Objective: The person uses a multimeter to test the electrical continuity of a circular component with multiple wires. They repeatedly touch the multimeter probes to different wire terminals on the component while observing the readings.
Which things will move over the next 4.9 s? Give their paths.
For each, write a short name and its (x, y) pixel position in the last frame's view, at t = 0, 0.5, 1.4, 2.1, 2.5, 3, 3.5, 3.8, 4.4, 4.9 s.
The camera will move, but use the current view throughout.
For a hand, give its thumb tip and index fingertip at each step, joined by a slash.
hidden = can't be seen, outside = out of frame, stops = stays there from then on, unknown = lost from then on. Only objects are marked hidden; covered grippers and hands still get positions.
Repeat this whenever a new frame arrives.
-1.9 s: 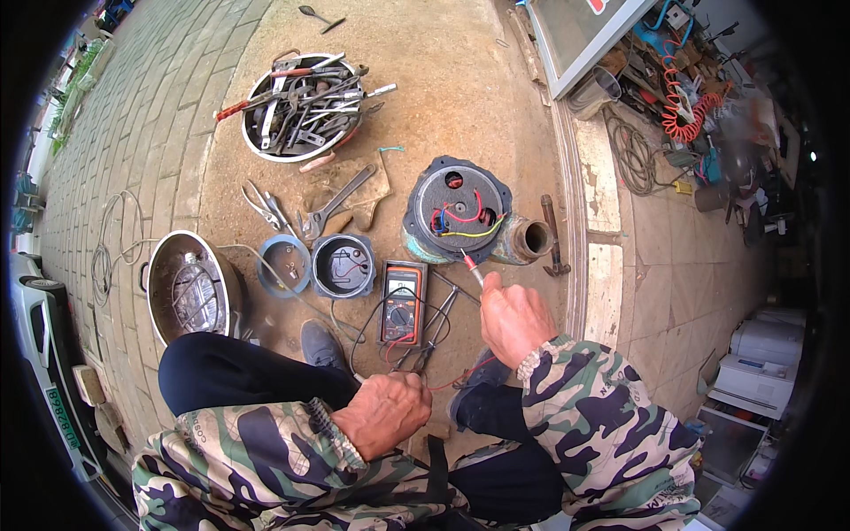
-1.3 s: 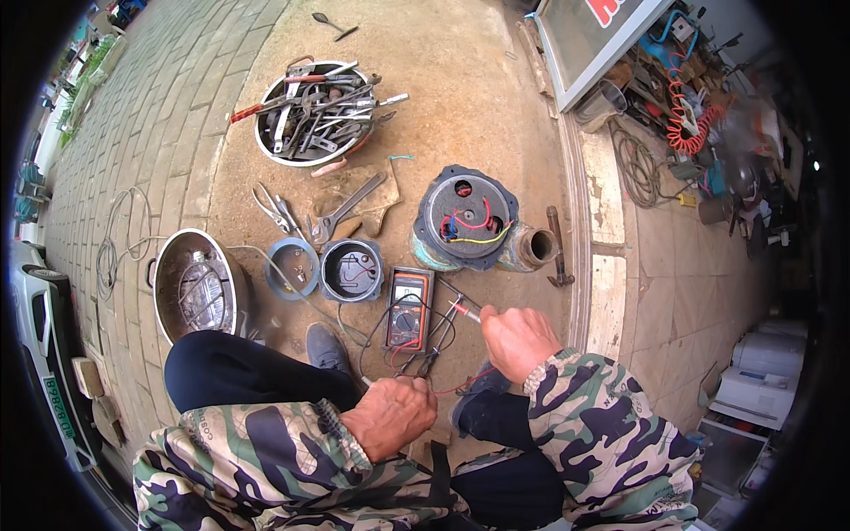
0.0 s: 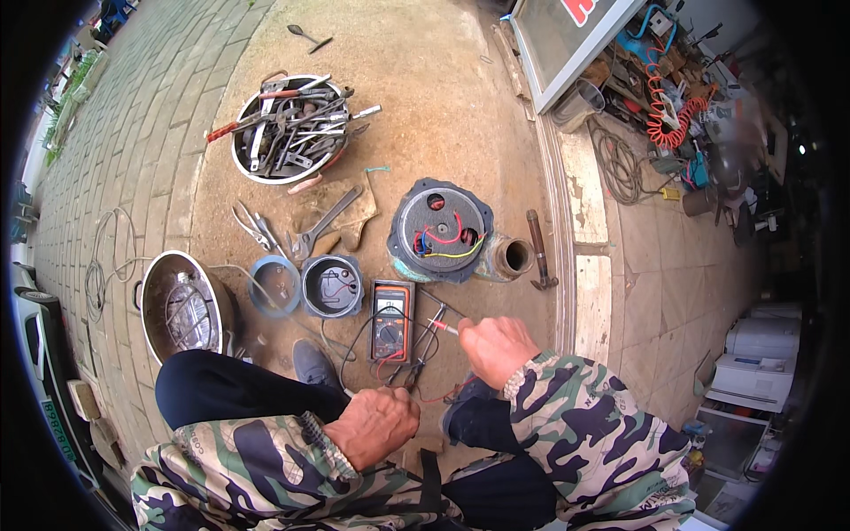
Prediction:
red multimeter probe: (448, 328) (446, 328) (468, 337) (470, 335) (479, 340) (529, 257) (514, 262) (512, 269) (473, 373) (476, 376)
black multimeter probe: (352, 394) (354, 389) (359, 380) (352, 377) (354, 374) (358, 383) (357, 391) (357, 392) (354, 393) (350, 390)
round pump motor with coloured wires: (441, 232) (441, 232) (441, 232) (441, 232) (441, 232) (441, 232) (443, 233) (445, 235) (469, 279) (473, 278)
left hand: (398, 416)/(395, 411) (399, 412)/(395, 407) (404, 400)/(401, 396) (398, 398)/(396, 389) (400, 395)/(396, 390) (402, 407)/(398, 400) (400, 413)/(398, 404) stops
right hand: (472, 344)/(469, 333) (473, 346)/(467, 330) (493, 351)/(495, 344) (497, 347)/(499, 342) (502, 346)/(504, 341) (519, 265)/(540, 233) (505, 274)/(534, 254) (508, 279)/(538, 263) (459, 381)/(501, 371) (466, 395)/(502, 376)

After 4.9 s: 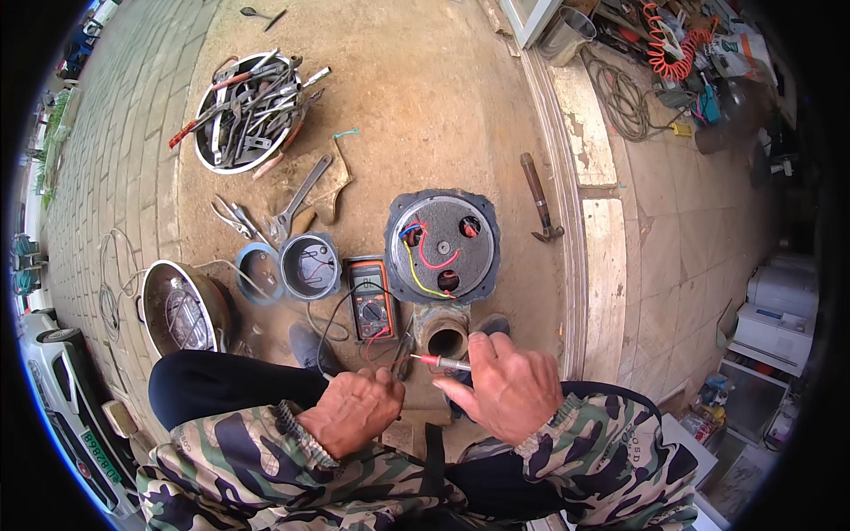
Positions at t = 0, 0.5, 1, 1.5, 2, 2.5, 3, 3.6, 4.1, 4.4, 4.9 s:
red multimeter probe: (449, 362) (493, 305) (477, 294) (469, 291) (473, 289) (470, 287) stops
right hand: (439, 384)/(480, 361) (508, 329)/(521, 321) (492, 310)/(490, 295) (486, 306)/(486, 293) (488, 302)/(488, 289) (484, 302)/(484, 291) (479, 301)/(483, 293) (477, 303)/(485, 297) (482, 304)/(488, 302) (487, 303)/(493, 303) (482, 298)/(488, 298)

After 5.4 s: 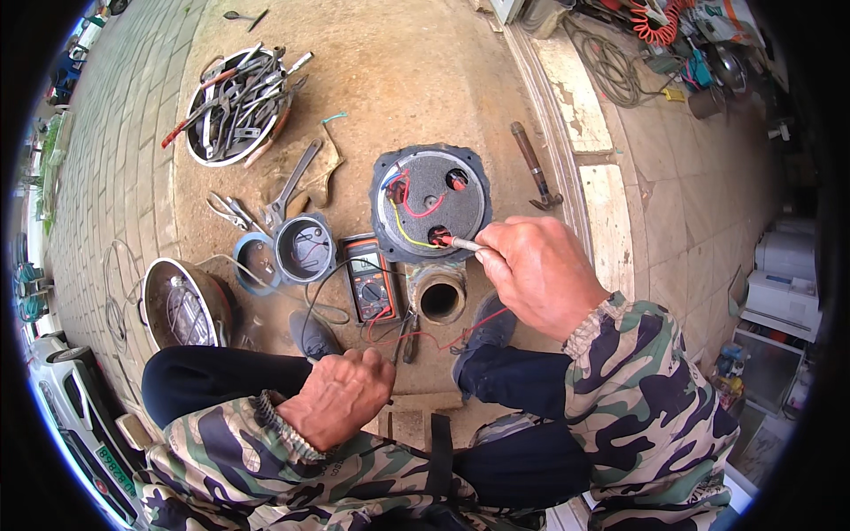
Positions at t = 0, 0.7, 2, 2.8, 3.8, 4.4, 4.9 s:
red multimeter probe: (466, 244) (467, 246) (460, 243) (464, 245) (482, 235) (506, 187) (504, 184)
right hand: (486, 254)/(492, 254) (487, 255)/(492, 254) (483, 250)/(481, 242) (479, 256)/(487, 256) (504, 250)/(513, 246) (526, 222)/(521, 163) (524, 210)/(522, 172)

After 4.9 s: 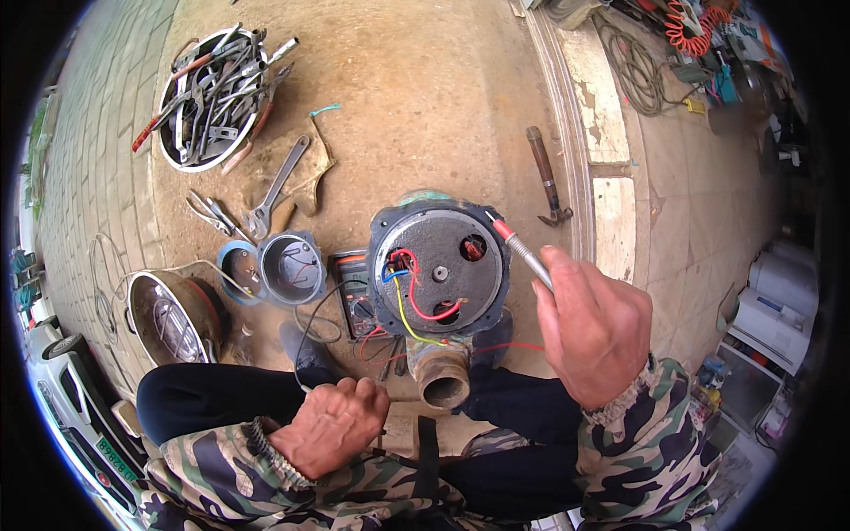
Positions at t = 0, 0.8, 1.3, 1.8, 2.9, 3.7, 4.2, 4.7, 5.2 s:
red multimeter probe: (526, 255) (526, 272) (630, 294) (535, 317) (515, 310) (509, 304) (507, 305) (504, 310) (504, 314)
black multimeter probe: (308, 390) (312, 410) (346, 440) (341, 420) (340, 406) stops
left hand: (366, 411)/(365, 402) (369, 433)/(366, 423) (405, 465)/(408, 452) (394, 448)/(395, 437) (391, 435)/(387, 425) stops
right hand: (543, 287)/(550, 247) (544, 310)/(550, 287) (616, 339)/(634, 328) (542, 347)/(555, 343) (518, 336)/(538, 341) (515, 332)/(533, 334) (514, 333)/(534, 337) (510, 338)/(530, 340) (508, 344)/(530, 345)

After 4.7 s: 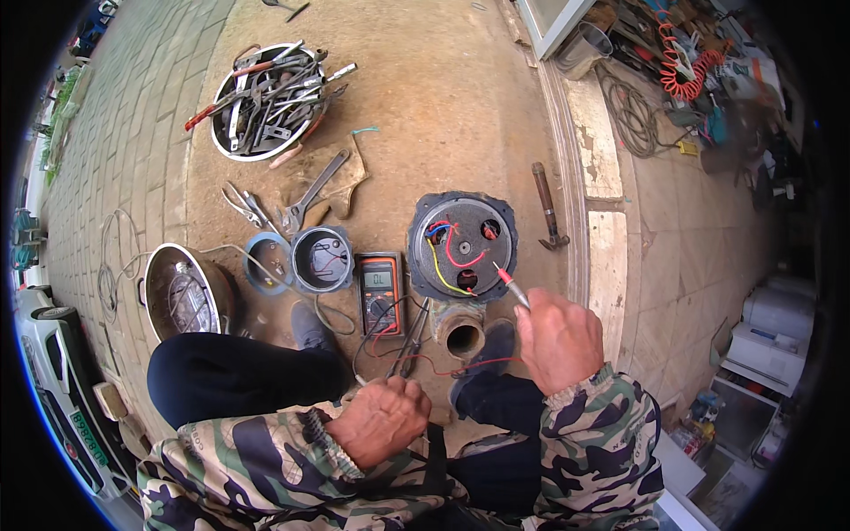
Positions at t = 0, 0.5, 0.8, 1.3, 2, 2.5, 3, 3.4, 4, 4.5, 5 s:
red multimeter probe: (514, 288) (514, 292) (513, 293) (514, 299) (515, 306) (521, 315) stops
right hand: (519, 311)/(535, 314) (517, 316)/(535, 319) (518, 318)/(535, 320) (516, 321)/(532, 324) (517, 329)/(534, 332) (522, 337)/(537, 342) stops

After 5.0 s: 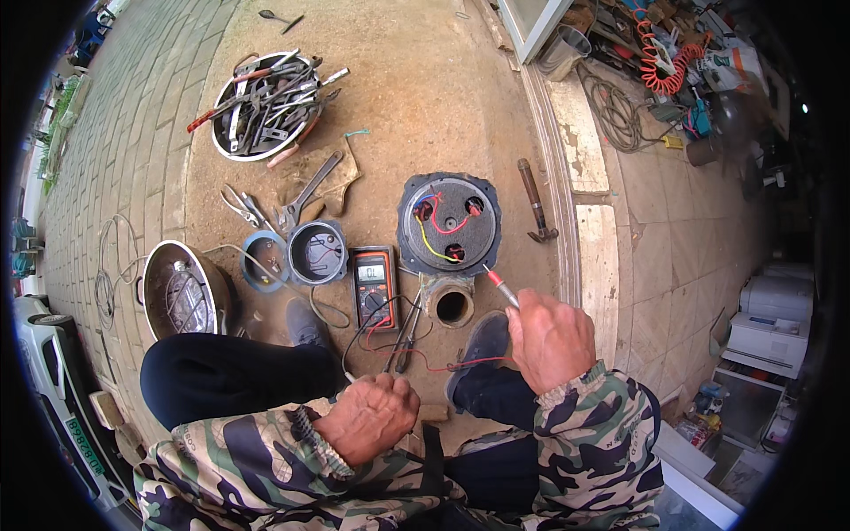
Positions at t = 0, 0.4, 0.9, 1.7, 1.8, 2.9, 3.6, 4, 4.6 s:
red multimeter probe: (505, 289) (505, 289) (506, 274) (476, 261) (474, 260) (472, 206) (466, 198) (464, 205) (446, 209)
black multimeter probe: (352, 378) (352, 379) (353, 377) (362, 374) (362, 372) (362, 366) stops
left hand: (395, 413)/(395, 400) (396, 413)/(395, 400) (399, 411)/(397, 399) (406, 406)/(403, 396) (406, 405)/(403, 396) (406, 397)/(402, 389) (403, 388)/(399, 380) stops
right hand: (508, 313)/(526, 316) (509, 313)/(525, 316) (506, 299)/(516, 291) (467, 273)/(474, 263) (466, 273)/(474, 269) (455, 226)/(471, 212) (475, 213)/(486, 212) (465, 221)/(479, 212) (440, 219)/(453, 213)

